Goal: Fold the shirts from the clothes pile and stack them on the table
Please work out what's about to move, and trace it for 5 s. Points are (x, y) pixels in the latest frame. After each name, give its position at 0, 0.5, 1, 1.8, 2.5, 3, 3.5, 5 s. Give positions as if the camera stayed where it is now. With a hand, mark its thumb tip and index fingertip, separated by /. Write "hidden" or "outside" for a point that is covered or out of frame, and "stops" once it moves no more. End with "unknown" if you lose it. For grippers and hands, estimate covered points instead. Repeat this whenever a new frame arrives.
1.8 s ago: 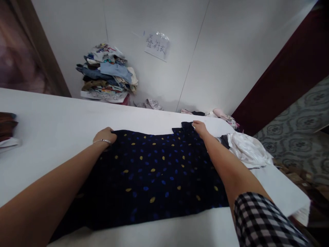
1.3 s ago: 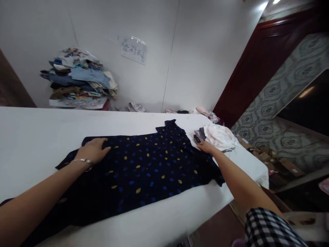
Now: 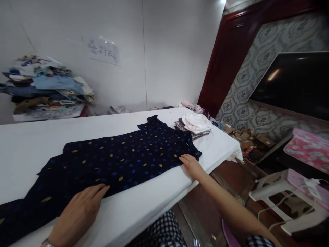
navy shirt with blue and yellow spots: (118, 162) (126, 163) (128, 165) (127, 170) (128, 170) (129, 167) (121, 169) (123, 173)
left hand: (99, 202)/(112, 191) (86, 209)/(103, 195) (68, 163)/(67, 161) (65, 150)/(59, 147) (88, 160)/(82, 154) (90, 159)/(83, 154) (90, 157)/(83, 152) (143, 133)/(146, 129)
right hand: (185, 163)/(178, 159) (191, 163)/(183, 162) (161, 169)/(158, 160) (161, 172)/(159, 163) (156, 121)/(157, 122) (152, 121)/(152, 119) (145, 137)/(143, 137) (153, 127)/(148, 119)

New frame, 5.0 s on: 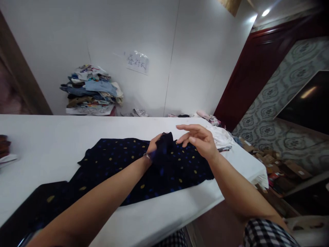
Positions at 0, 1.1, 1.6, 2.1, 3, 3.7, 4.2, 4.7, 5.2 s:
navy shirt with blue and yellow spots: (147, 175) (155, 171) (151, 172) (149, 175) (151, 174) (142, 172) (152, 173) (154, 172) (151, 173)
left hand: (168, 139)/(170, 135) (122, 144)/(127, 140) (114, 156)/(115, 158) (96, 163)/(99, 167) (93, 180)/(105, 171) (168, 187)/(165, 190) (123, 175)/(125, 181) (101, 188)/(105, 174) (104, 154)/(103, 160)

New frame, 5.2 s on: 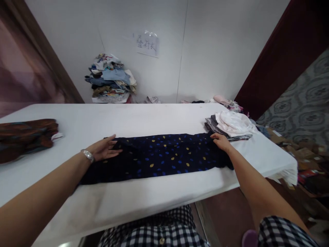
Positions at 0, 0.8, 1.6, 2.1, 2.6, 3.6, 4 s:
navy shirt with blue and yellow spots: (159, 155) (159, 155) (165, 155) (166, 154) (165, 155) (155, 155) (157, 154)
right hand: (214, 141)/(210, 138) (209, 141)/(212, 145) (209, 141)/(212, 145) (210, 141)/(210, 142) (209, 141)/(214, 145) (206, 134)/(206, 136) (213, 133)/(209, 129)

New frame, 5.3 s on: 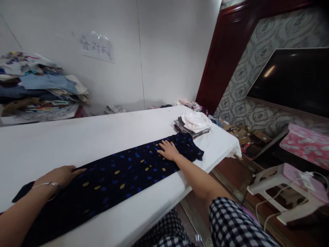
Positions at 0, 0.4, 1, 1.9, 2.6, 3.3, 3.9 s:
navy shirt with blue and yellow spots: (123, 174) (126, 172) (126, 175) (131, 177) (162, 162) (158, 160) (132, 174)
right hand: (157, 151)/(159, 144) (158, 150)/(159, 144) (132, 165)/(132, 154) (130, 173)/(130, 164) (143, 151)/(140, 146) (147, 148)/(145, 142) (169, 141)/(167, 139)

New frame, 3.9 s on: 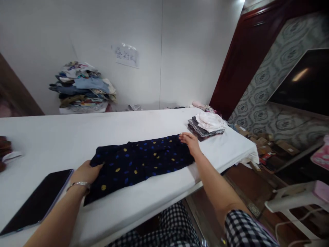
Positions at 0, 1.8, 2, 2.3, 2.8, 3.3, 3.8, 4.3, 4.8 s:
navy shirt with blue and yellow spots: (149, 159) (147, 159) (152, 158) (152, 158) (152, 157) (170, 154) stops
left hand: (105, 162)/(97, 165) (106, 162)/(99, 164) (105, 163)/(99, 164) (105, 162)/(101, 164) (107, 153)/(107, 157) (150, 137)/(147, 134) (144, 150)/(135, 149) (148, 152)/(140, 146) (163, 140)/(161, 134)
right hand: (183, 135)/(181, 134) (173, 147)/(172, 140) (137, 163)/(137, 148) (130, 174)/(131, 161) (128, 165)/(129, 154) (177, 142)/(171, 143) (171, 149)/(173, 138) (173, 151)/(174, 141) (193, 164)/(194, 165)

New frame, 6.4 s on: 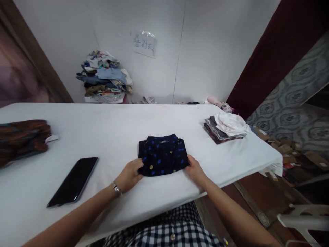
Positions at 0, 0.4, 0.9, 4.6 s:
navy shirt with blue and yellow spots: (163, 156) (163, 155) (163, 156) (226, 119)
left hand: (146, 172)/(145, 172) (146, 151)/(144, 153) (147, 149)/(145, 152) (158, 170)/(158, 171)
right hand: (185, 167)/(180, 156) (187, 150)/(187, 144) (180, 149)/(182, 141) (230, 122)/(236, 119)

